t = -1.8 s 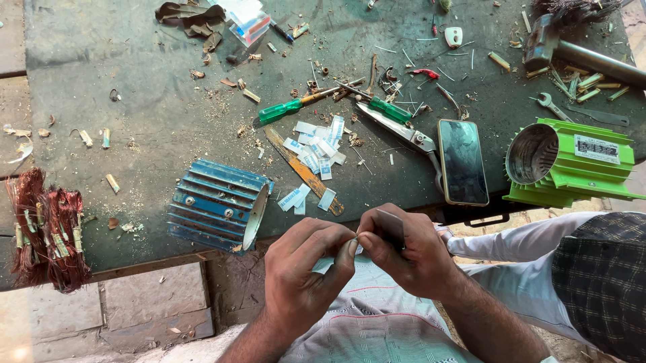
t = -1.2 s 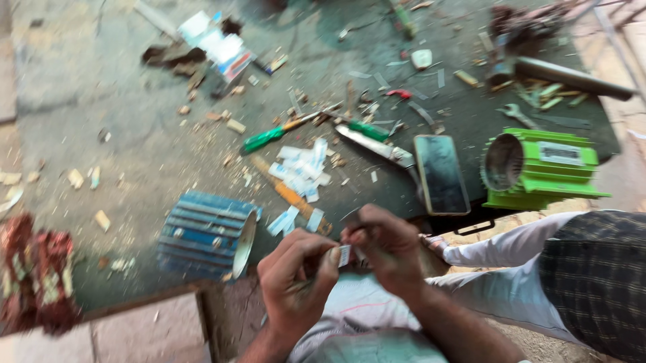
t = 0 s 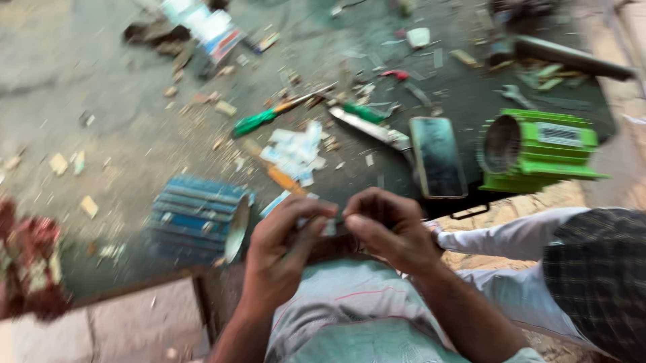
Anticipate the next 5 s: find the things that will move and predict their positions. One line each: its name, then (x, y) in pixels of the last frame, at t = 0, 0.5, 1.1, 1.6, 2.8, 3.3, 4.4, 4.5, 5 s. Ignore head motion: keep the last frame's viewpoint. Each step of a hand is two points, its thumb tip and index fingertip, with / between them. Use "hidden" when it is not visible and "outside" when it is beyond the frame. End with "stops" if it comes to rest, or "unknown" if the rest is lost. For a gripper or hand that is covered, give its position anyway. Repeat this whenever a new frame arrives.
flat metal strip: (348, 211) (370, 206) (361, 235) (375, 289) (344, 214) (332, 230) (343, 247) (345, 248) (347, 257)
small white paper strip with blue print: (331, 224) (327, 215) (327, 223) (330, 240) (311, 224) (310, 221) (319, 231) (319, 231) (326, 235)
left hand: (318, 227)/(323, 215) (343, 238)/(339, 229) (332, 233)/(332, 243) (342, 249)/(334, 255) (319, 232)/(318, 224) (320, 241)/(321, 230) (321, 246)/(324, 241) (321, 247)/(325, 242) (328, 256)/(331, 252)
right hand: (354, 225)/(351, 218) (348, 220)/(345, 220) (342, 242)/(331, 200) (353, 241)/(318, 230) (352, 229)/(339, 197) (337, 243)/(325, 213) (361, 272)/(322, 220) (363, 276)/(322, 222) (363, 291)/(320, 237)

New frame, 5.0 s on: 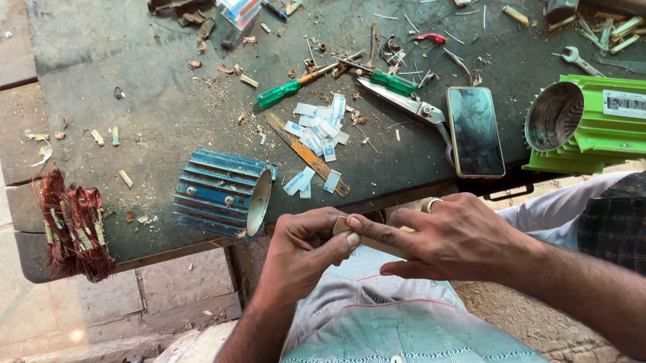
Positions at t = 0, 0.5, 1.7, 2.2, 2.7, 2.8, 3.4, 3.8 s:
flat metal strip: (376, 239) (404, 183) (419, 211) (381, 201) (412, 194) (430, 171) (430, 198) (409, 213)
small white paper strip with blue print: (353, 216) (360, 219) (370, 230) hidden hidden hidden (405, 233) hidden
left hand: (355, 238)/(359, 234) (359, 228)/(359, 211) (365, 230)/(362, 219) unknown
right hand: (392, 275)/(347, 217) (391, 209)/(375, 208) (390, 228)/(386, 221) (377, 221)/(376, 187) (390, 229)/(382, 214) (402, 228)/(395, 221) (430, 219)/(425, 210) (433, 232)/(414, 224)

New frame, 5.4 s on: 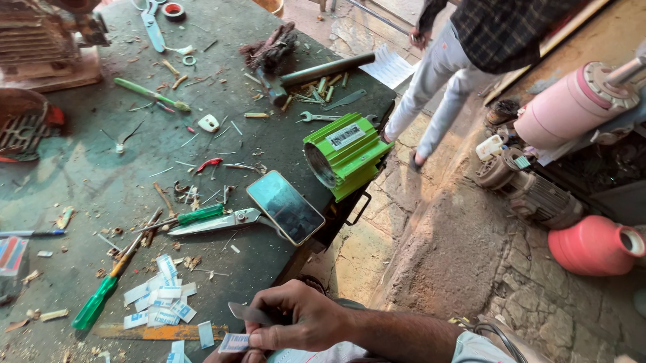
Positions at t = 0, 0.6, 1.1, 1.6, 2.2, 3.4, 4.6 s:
flat metal strip: (252, 315) (247, 328) (286, 301) (315, 281) (304, 296) (291, 305) (290, 292)
small white paper strip with blue print: (235, 343) hidden hidden (226, 348) (179, 356) (181, 360) (176, 359)
small white paper strip with blue print: (172, 362) (172, 362) (172, 362) (172, 362) hidden outside (225, 332)
right hand: (258, 343)/(259, 338) (265, 342)/(241, 305) (262, 348)/(237, 344) (311, 274)/(286, 262) (308, 293)/(283, 285) (293, 302)/(269, 295) (295, 297)/(275, 273)

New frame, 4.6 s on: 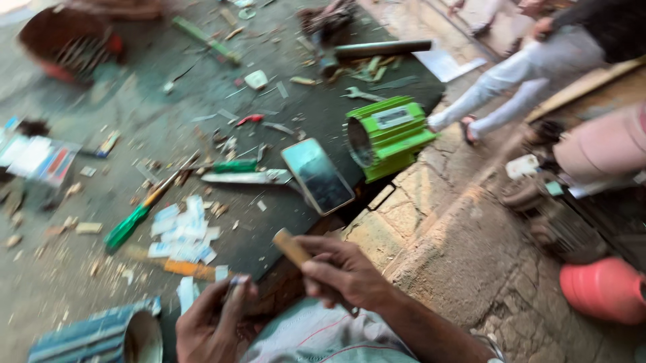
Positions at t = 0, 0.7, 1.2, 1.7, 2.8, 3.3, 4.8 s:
flat metal strip: (305, 262) (284, 277) (282, 295) (282, 297) (271, 296) (302, 249) (268, 275)
small white paper strip with blue print: (238, 283) (250, 288) (257, 288) (258, 290) hidden (261, 303) (259, 311)
left hand: (238, 289)/(242, 278) (262, 295)/(262, 284) (262, 306)/(266, 295) (263, 306)/(267, 298) (273, 314)/(274, 307) (256, 306)/(249, 296) (250, 305)/(247, 305)
right hand: (309, 268)/(294, 240) (296, 290)/(276, 260) (292, 308)/(270, 279) (294, 309)/(271, 280) (305, 324)/(268, 276) (286, 283)/(278, 285) (272, 284)/(269, 275)

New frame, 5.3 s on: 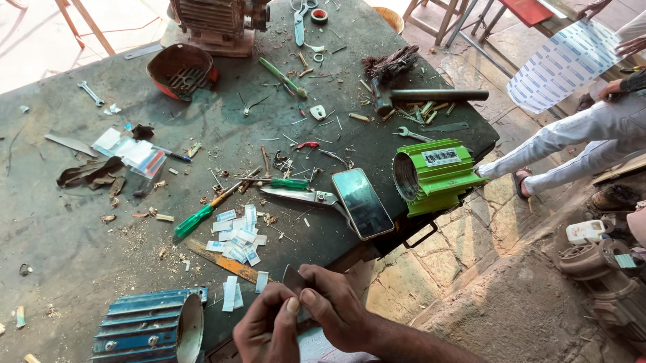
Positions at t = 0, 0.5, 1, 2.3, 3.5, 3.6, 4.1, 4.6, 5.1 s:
flat metal strip: (296, 281) (327, 256) (319, 298) (317, 296) (306, 287) (302, 287) (311, 281) (297, 301) (299, 305)
small white paper strip with blue print: (302, 311) (297, 299) (298, 326) (289, 296) (289, 295) (287, 295) (277, 294) (280, 295) (283, 297)
left hand: (291, 299)/(295, 297) (284, 292)/(292, 286) (291, 311)/(279, 288) (287, 304)/(290, 295) (295, 295)/(290, 281) (286, 292)/(286, 279) (286, 298)/(284, 293) (285, 314)/(286, 303) (287, 318)/(290, 306)
right hand: (308, 289)/(307, 295) (327, 278)/(324, 277) (313, 326)/(316, 309) (313, 306)/(291, 270) (304, 303)/(300, 264) (304, 300)/(300, 263) (320, 293)/(304, 270) (306, 313)/(289, 290) (307, 319)/(291, 295)

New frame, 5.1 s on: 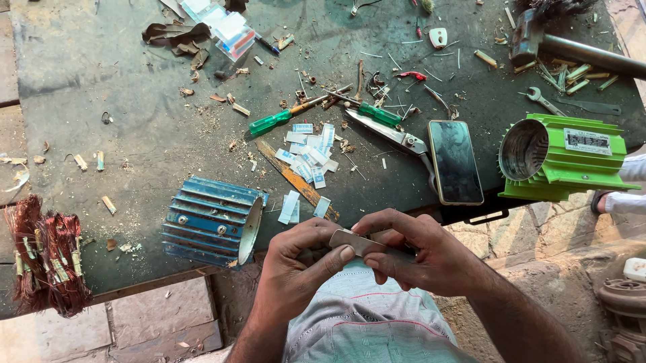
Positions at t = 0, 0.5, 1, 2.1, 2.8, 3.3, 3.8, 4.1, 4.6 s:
flat metal strip: (363, 245) (364, 252) (364, 254) hidden (403, 216) (409, 230) (391, 220) (361, 233) (348, 237)
small white paper strip with blue print: (348, 231) (349, 238) (346, 237) (346, 247) (356, 252) (358, 266) (352, 259) (356, 255) hidden
left hand: (348, 254)/(352, 241) (347, 253)/(352, 246) (344, 254)/(349, 248) (350, 261)/(352, 247) (354, 257)/(349, 243) (354, 260)/(356, 253) (344, 253)/(342, 250) (349, 254)/(345, 248) (353, 249)/(353, 242)
right hand: (369, 262)/(356, 231) (371, 268)/(353, 233) (380, 268)/(347, 226) (385, 248)/(372, 214) (369, 249)/(365, 245) (371, 258)/(372, 254) (388, 232)/(378, 225) (371, 240)/(356, 241) (367, 250)/(360, 245)

